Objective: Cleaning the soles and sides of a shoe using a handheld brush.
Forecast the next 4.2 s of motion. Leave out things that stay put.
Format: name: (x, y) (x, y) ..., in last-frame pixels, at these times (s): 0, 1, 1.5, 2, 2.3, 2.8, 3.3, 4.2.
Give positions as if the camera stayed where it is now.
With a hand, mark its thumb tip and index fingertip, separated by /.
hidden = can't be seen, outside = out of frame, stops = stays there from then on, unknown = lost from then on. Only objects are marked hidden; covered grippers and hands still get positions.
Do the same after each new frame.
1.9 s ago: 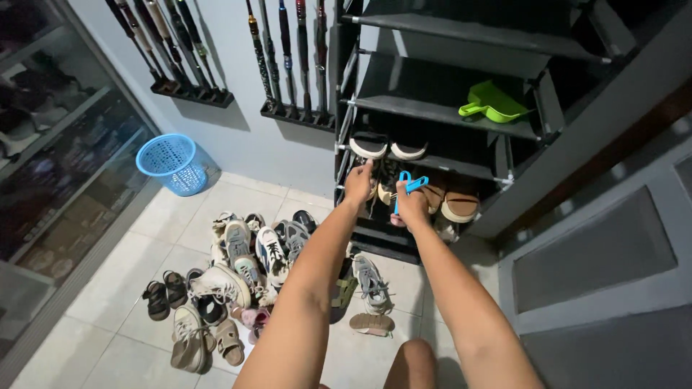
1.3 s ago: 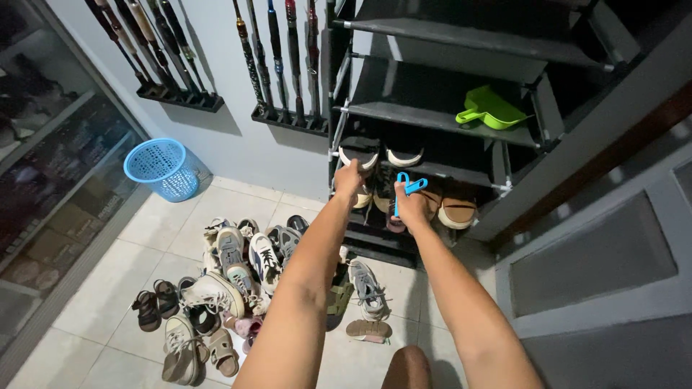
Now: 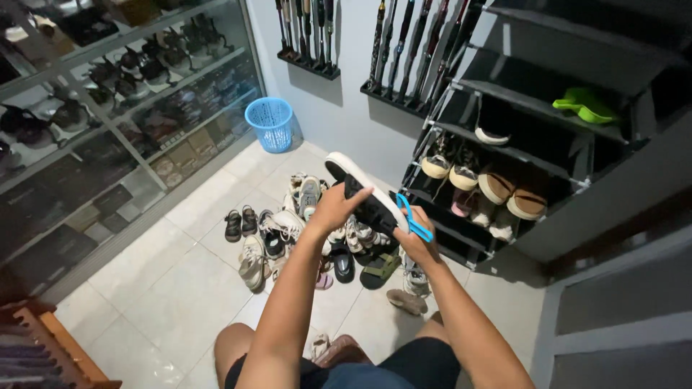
blue hand brush: (411, 220) (357, 195) (375, 226) (349, 196) (378, 216) (360, 201) (365, 191) (379, 188)
black sandal with white sole: (365, 194) (346, 214) (320, 202) (339, 209) (334, 219) (346, 219) (343, 218) (336, 212)
left hand: (370, 191)/(358, 195) (348, 217)/(341, 202) (321, 210)/(315, 201) (352, 218)/(349, 211) (334, 222)/(332, 217) (354, 225)/(349, 220) (352, 226)/(347, 220) (344, 223)/(337, 220)
right hand: (399, 228)/(403, 211) (350, 195)/(353, 176) (378, 230)/(376, 222) (344, 201)/(342, 191) (375, 222)/(373, 215) (354, 204)/(352, 195) (357, 199)/(357, 190) (370, 193)/(369, 182)

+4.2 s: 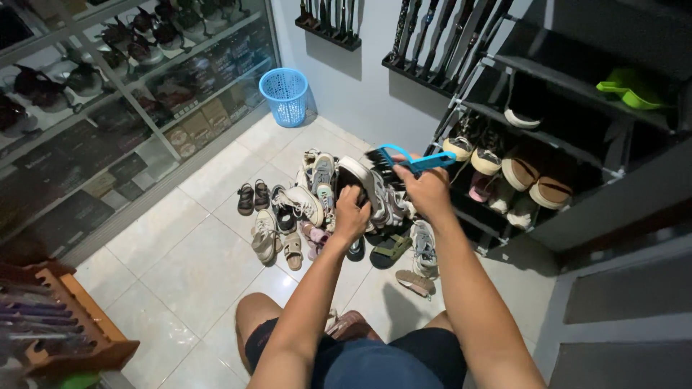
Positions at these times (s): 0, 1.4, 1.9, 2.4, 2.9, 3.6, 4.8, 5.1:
blue hand brush: (409, 163) (398, 169) (386, 169) (416, 193) (440, 185) (400, 184) (425, 178) (394, 195)
black sandal with white sole: (361, 186) (362, 195) (366, 188) (337, 182) (366, 187) (356, 186) (352, 190) (356, 196)
left hand: (368, 198)/(360, 195) (364, 197)/(355, 197) (366, 191)/(361, 188) (336, 183)/(332, 178) (363, 195)/(366, 192) (366, 198)/(371, 198) (362, 204)/(365, 203) (372, 206)/(374, 200)
right hand: (400, 167)/(399, 156) (390, 174)/(388, 166) (376, 175)/(373, 163) (405, 197)/(406, 189) (424, 179)/(427, 174) (404, 192)/(388, 180) (438, 186)/(424, 174) (389, 192)/(377, 184)

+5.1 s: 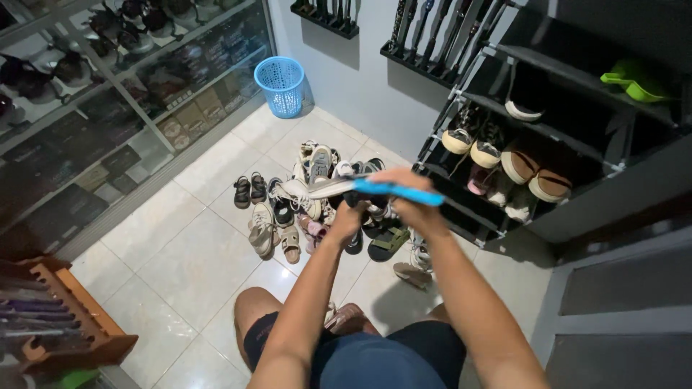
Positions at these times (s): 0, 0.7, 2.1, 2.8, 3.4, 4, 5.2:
blue hand brush: (389, 190) (419, 172) (378, 187) (388, 179) (379, 196) (401, 177) (422, 176)
black sandal with white sole: (351, 190) (348, 184) (349, 182) (347, 182) (353, 181) (348, 180) (338, 181)
left hand: (368, 200)/(370, 195) (360, 201)/(365, 203) (364, 199)/(363, 195) (358, 194)/(360, 200) (361, 197)/(363, 191) (360, 197)/(362, 192) (342, 186)/(346, 182)
right hand: (384, 187)/(372, 179) (429, 175)/(418, 166) (380, 194)/(363, 181) (385, 182)/(380, 172) (379, 200)/(361, 189) (406, 176)/(394, 169) (418, 178)/(415, 169)

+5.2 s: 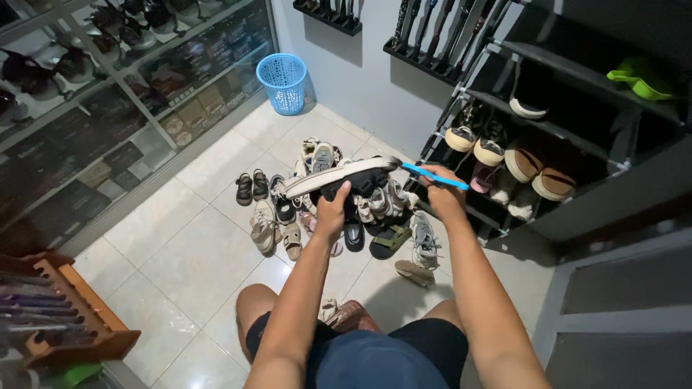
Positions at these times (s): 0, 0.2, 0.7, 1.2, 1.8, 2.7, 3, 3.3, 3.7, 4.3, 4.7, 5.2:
blue hand brush: (428, 175) (439, 170) (418, 179) (441, 177) (394, 205) (432, 181) (428, 184) (390, 201) (374, 211) (422, 186) (438, 183) (387, 198)
black sandal with white sole: (343, 179) (344, 178) (350, 182) (346, 178) (364, 189) (353, 184) (355, 181) (361, 182) (364, 180) (356, 181) (352, 178) (363, 180)
left hand: (347, 184)/(352, 181) (347, 182)/(351, 179) (359, 189)/(363, 187) (348, 185)/(352, 177) (373, 208)/(379, 198) (365, 195)/(370, 192) (366, 194)/(372, 189) (371, 198)/(375, 198) (374, 206)/(375, 206) (370, 193)/(374, 192) (359, 187)/(364, 182) (371, 194)/(377, 190)
right hand: (424, 177)/(421, 168) (429, 170)/(431, 162) (408, 182)/(404, 174) (441, 179)/(438, 171) (397, 203)/(378, 192) (445, 188)/(429, 176) (439, 189)/(423, 176) (396, 201)/(382, 186) (371, 212)/(353, 198) (419, 187)/(412, 179) (452, 192)/(436, 177) (398, 202)/(383, 184)

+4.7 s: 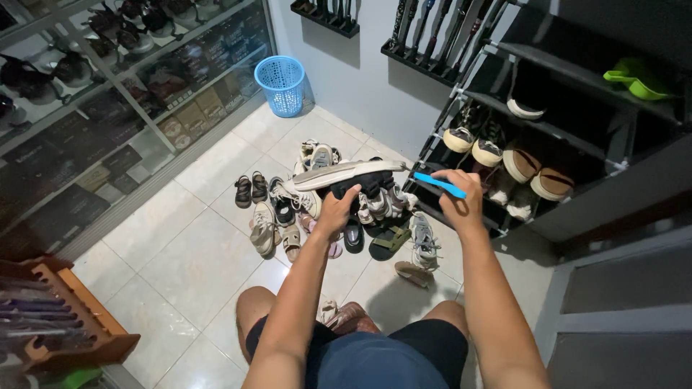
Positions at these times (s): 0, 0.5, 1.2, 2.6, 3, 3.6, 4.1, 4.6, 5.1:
blue hand brush: (436, 183) (386, 198) (398, 193) (384, 200) (407, 192) (396, 192) (399, 186) (430, 175) (418, 175)
left hand: (358, 187)/(362, 182) (369, 194)/(375, 190) (380, 198)/(383, 196) (377, 202)/(377, 196) (374, 207)/(368, 202) (369, 207)/(367, 200) (362, 191)/(360, 196) (348, 185)/(350, 191) (343, 186)/(346, 182)
right hand: (450, 191)/(434, 176) (397, 202)/(381, 184) (411, 195)/(394, 183) (387, 203)/(368, 191) (395, 192)/(389, 182) (396, 199)/(384, 185) (392, 188)/(389, 180) (428, 179)/(428, 171) (413, 177)/(413, 168)

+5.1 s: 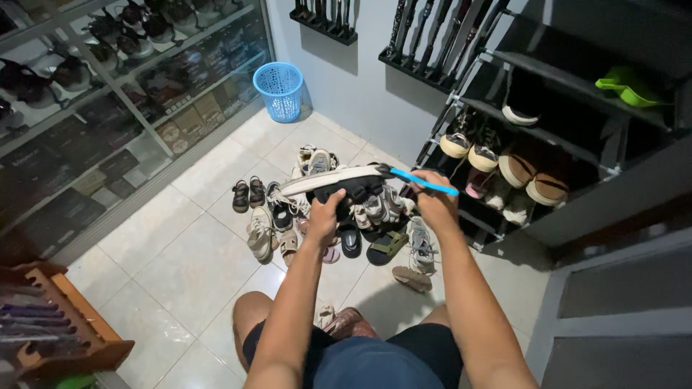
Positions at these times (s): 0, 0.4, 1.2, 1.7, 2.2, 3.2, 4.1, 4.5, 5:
blue hand brush: (417, 180) (435, 182) (424, 188) (432, 184) (401, 187) (415, 210) (412, 192) stops
black sandal with white sole: (338, 184) (335, 182) (352, 188) (374, 192) (377, 205) (355, 189) (364, 183) stops
left hand: (343, 191)/(346, 188) (336, 189)/(340, 184) (337, 190)/(341, 188) (350, 199)/(354, 199) (377, 201)/(357, 196) (363, 189)/(349, 183) (357, 176)/(344, 175) (356, 185)/(343, 181) (355, 185)/(344, 186)
right hand: (413, 182)/(412, 174) (417, 179)/(417, 177) (412, 186)/(411, 171) (410, 184)/(421, 174) (391, 193)/(400, 179) (389, 205)/(390, 197) (408, 194)/(403, 182) stops

